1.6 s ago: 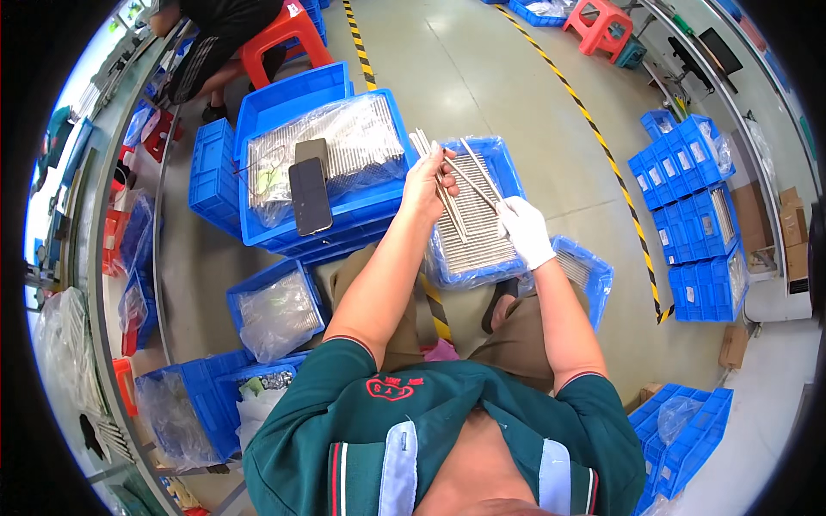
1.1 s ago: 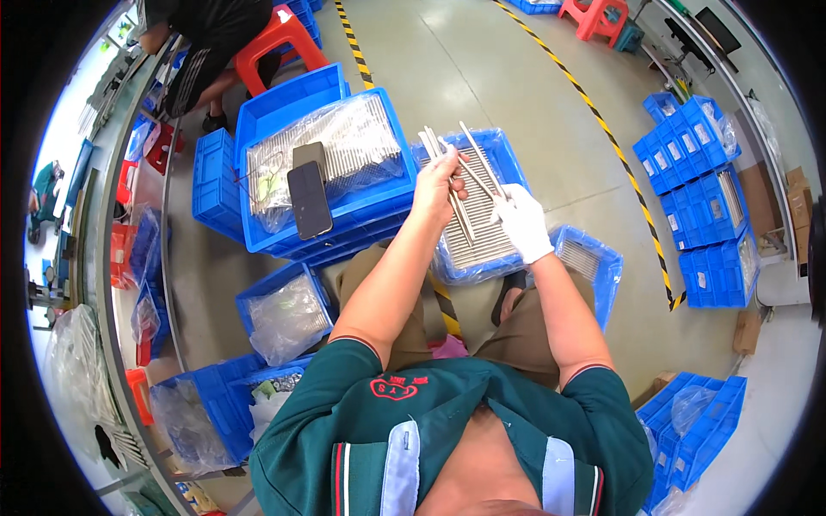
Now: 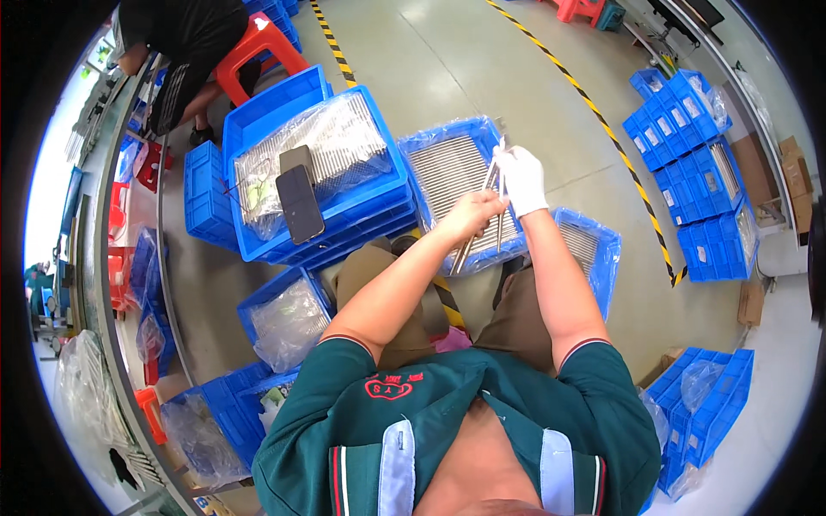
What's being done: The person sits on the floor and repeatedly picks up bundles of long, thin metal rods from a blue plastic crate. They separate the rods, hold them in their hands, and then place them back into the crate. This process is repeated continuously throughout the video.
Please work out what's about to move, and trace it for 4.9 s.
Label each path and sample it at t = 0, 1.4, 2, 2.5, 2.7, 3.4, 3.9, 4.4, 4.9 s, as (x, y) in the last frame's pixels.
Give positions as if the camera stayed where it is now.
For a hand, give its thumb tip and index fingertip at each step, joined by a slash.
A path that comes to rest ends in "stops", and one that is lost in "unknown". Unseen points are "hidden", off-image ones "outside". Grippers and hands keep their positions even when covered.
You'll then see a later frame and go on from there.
bundle of thin metal rods: (484, 206) (425, 171) (450, 187) (453, 188) (457, 188) (478, 167) (460, 215) (441, 212) (454, 216)
left hand: (508, 200)/(504, 214) (402, 136)/(420, 143) (453, 157)/(460, 164) (457, 159)/(467, 167) (461, 160)/(475, 168) (491, 178)/(486, 185) (469, 188)/(471, 208) (434, 186)/(448, 200) (457, 193)/(468, 203)
right hand: (497, 151)/(501, 162) (487, 195)/(477, 190) (482, 187)/(471, 178) (476, 182)/(470, 167) (478, 173)/(467, 169) (489, 149)/(486, 153) (513, 123)/(506, 135) (444, 172)/(442, 173) (463, 220)/(450, 232)

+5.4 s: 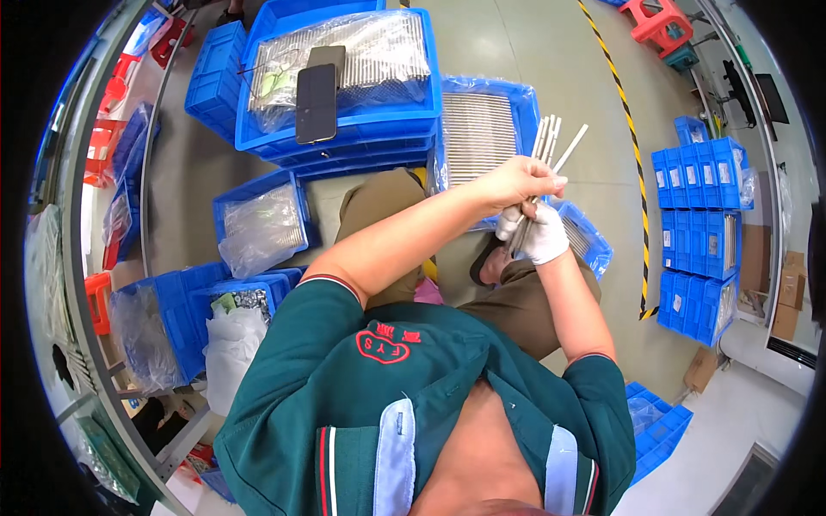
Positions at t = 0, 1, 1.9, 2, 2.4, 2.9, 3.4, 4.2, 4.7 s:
bundle of thin metal rods: (536, 184) (486, 166) (474, 160) hidden hidden hidden hidden hidden hidden
black smartphone: (316, 103) (316, 103) (316, 103) (316, 103) (316, 103) (316, 103) (312, 106) (381, 87) (387, 85)
left hand: (562, 182)/(560, 194) (510, 94)/(512, 112) (503, 96)/(506, 114) (504, 96)/(506, 113) (503, 104)/(502, 119) (526, 125)/(517, 118) (509, 102)/(499, 98) (518, 104)/(514, 104) (503, 73)/(505, 84)
right hand: (533, 201)/(516, 201) (502, 186)/(504, 173) (482, 153)/(478, 154) (479, 153)/(476, 154) (476, 154)/(475, 154) (439, 107)/(447, 104) (329, 108)/(340, 118) (397, 87)/(401, 95) (528, 159)/(525, 162)

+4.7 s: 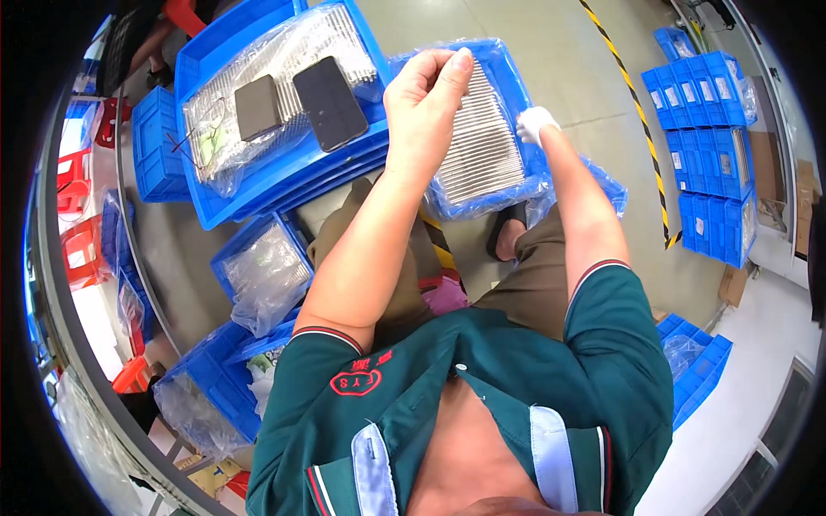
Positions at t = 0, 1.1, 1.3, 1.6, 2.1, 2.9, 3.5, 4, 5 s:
bundle of thin metal rods: hidden hidden hidden hidden hidden (567, 191) (555, 209) (572, 212) (576, 230)
left hand: (463, 58)/(469, 69) (481, 62)/(485, 78) (478, 65)/(481, 79) (493, 84)/(495, 100) (498, 113)/(498, 122) (496, 113)/(494, 123) (494, 117)/(496, 126) (499, 104)/(500, 116) (462, 56)/(473, 75)
right hand: (515, 118)/(512, 121) (502, 115)/(503, 120) (552, 105)/(551, 106) (611, 209)/(611, 203) (581, 209)/(582, 203) (581, 207)/(581, 200) (560, 226)/(559, 223) (579, 217)/(581, 218) (573, 240)/(564, 245)

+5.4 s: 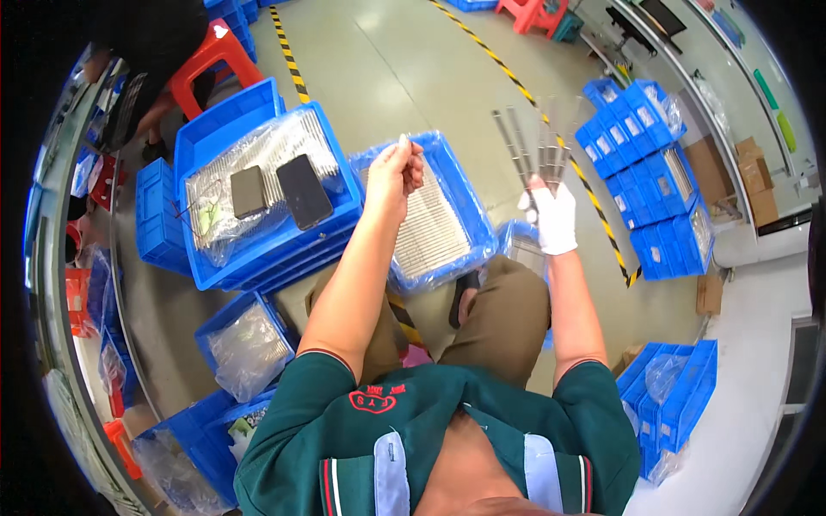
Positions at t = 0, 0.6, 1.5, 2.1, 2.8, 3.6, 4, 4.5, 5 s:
bundle of thin metal rods: (536, 157) (451, 149) (449, 143) (471, 125) (512, 139) (483, 139) (437, 149) (433, 166) (450, 166)
left hand: (404, 138)/(416, 152) (374, 132)/(395, 137) (428, 160)/(437, 167) (426, 163)/(433, 179) (469, 200)/(473, 215) (450, 181)/(458, 202) (441, 181)/(442, 195) (393, 136)/(411, 145) (444, 169)/(453, 179)
right hand: (533, 178)/(531, 190) (454, 183)/(458, 189) (451, 178)/(455, 180) (456, 159)/(459, 162) (483, 154)/(487, 159) (463, 158)/(464, 165) (444, 171)/(450, 176) (447, 194)/(451, 199) (451, 184)/(455, 189)

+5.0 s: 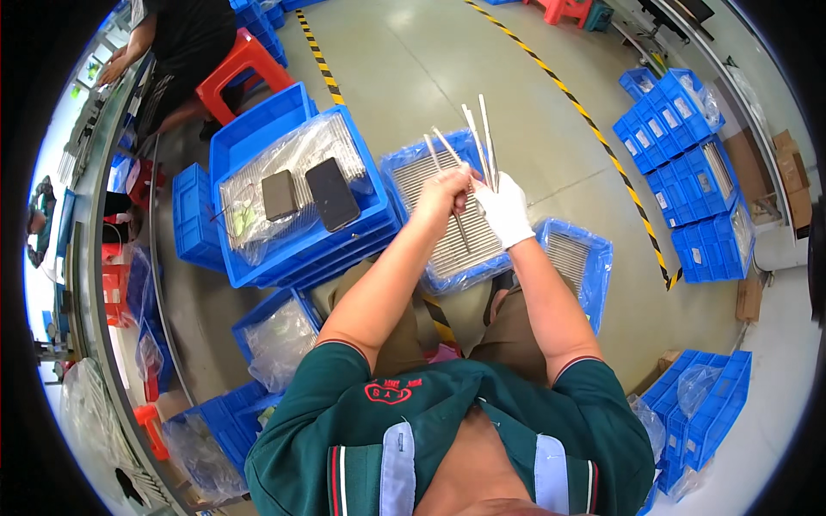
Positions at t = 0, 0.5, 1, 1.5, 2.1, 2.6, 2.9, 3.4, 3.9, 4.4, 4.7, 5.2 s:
bundle of thin metal rods: (474, 165) (496, 171) (560, 154) (474, 168) (451, 166) (452, 165) (470, 167) (487, 184) (557, 162) (469, 186) (457, 180) (451, 177)
left hand: (467, 169)/(477, 178) (483, 189)/(484, 205) (476, 194)/(480, 215) (472, 190)/(481, 206) (407, 136)/(422, 144) (422, 140)/(440, 151) (470, 167)/(477, 176) (481, 187)/(483, 202) (487, 206)/(490, 225) (469, 186)/(481, 201) (441, 157)/(452, 168) (423, 145)/(439, 152)
right hand: (476, 183)/(481, 188) (494, 160)/(496, 169) (544, 143)/(544, 155) (470, 170)/(472, 182) (482, 186)/(477, 198) (479, 189)/(480, 202) (486, 176)/(485, 185) (499, 153)/(500, 165) (550, 140)/(548, 154) (469, 175)/(472, 183) (488, 174)/(485, 181) (486, 193)/(485, 199)

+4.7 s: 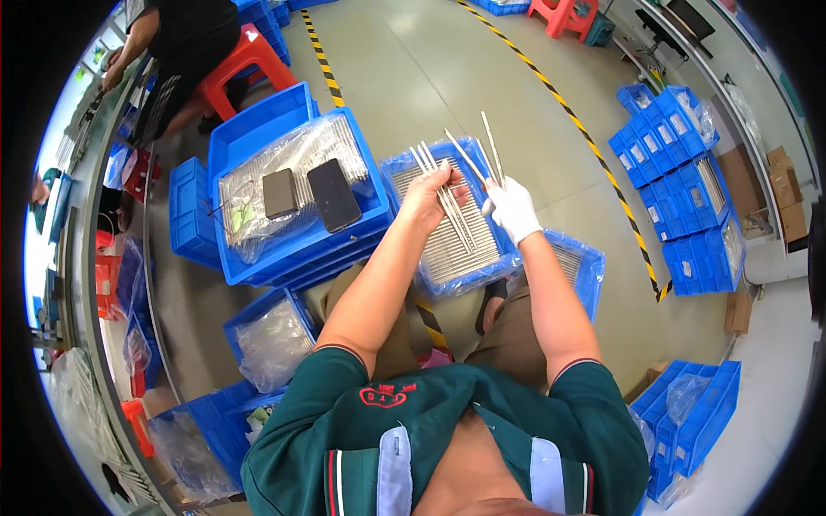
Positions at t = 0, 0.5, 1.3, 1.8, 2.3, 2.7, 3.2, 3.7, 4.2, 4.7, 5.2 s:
bundle of thin metal rods: (458, 187) (453, 183) (474, 201) (473, 233) (479, 217) (461, 208) (444, 197) (463, 210) (477, 236) (469, 250) (464, 226)
left hand: (444, 164)/(454, 175) (427, 150)/(442, 159) (479, 187)/(486, 199) (495, 219)/(491, 232) (480, 191)/(489, 206) (468, 185)/(474, 199) (439, 158)/(451, 167) (473, 187)/(479, 198) (492, 215)/(492, 230) (489, 217)/(487, 238) (466, 193)/(474, 208)
right hand: (488, 182)/(485, 190) (486, 201)/(484, 207) (486, 189)/(480, 193) (483, 177)/(491, 186) (496, 173)/(494, 183) (479, 181)/(481, 189) (479, 200)/(476, 201) (479, 193)/(475, 192) (498, 164)/(497, 177) (562, 156)/(557, 160) (468, 177)/(468, 187)

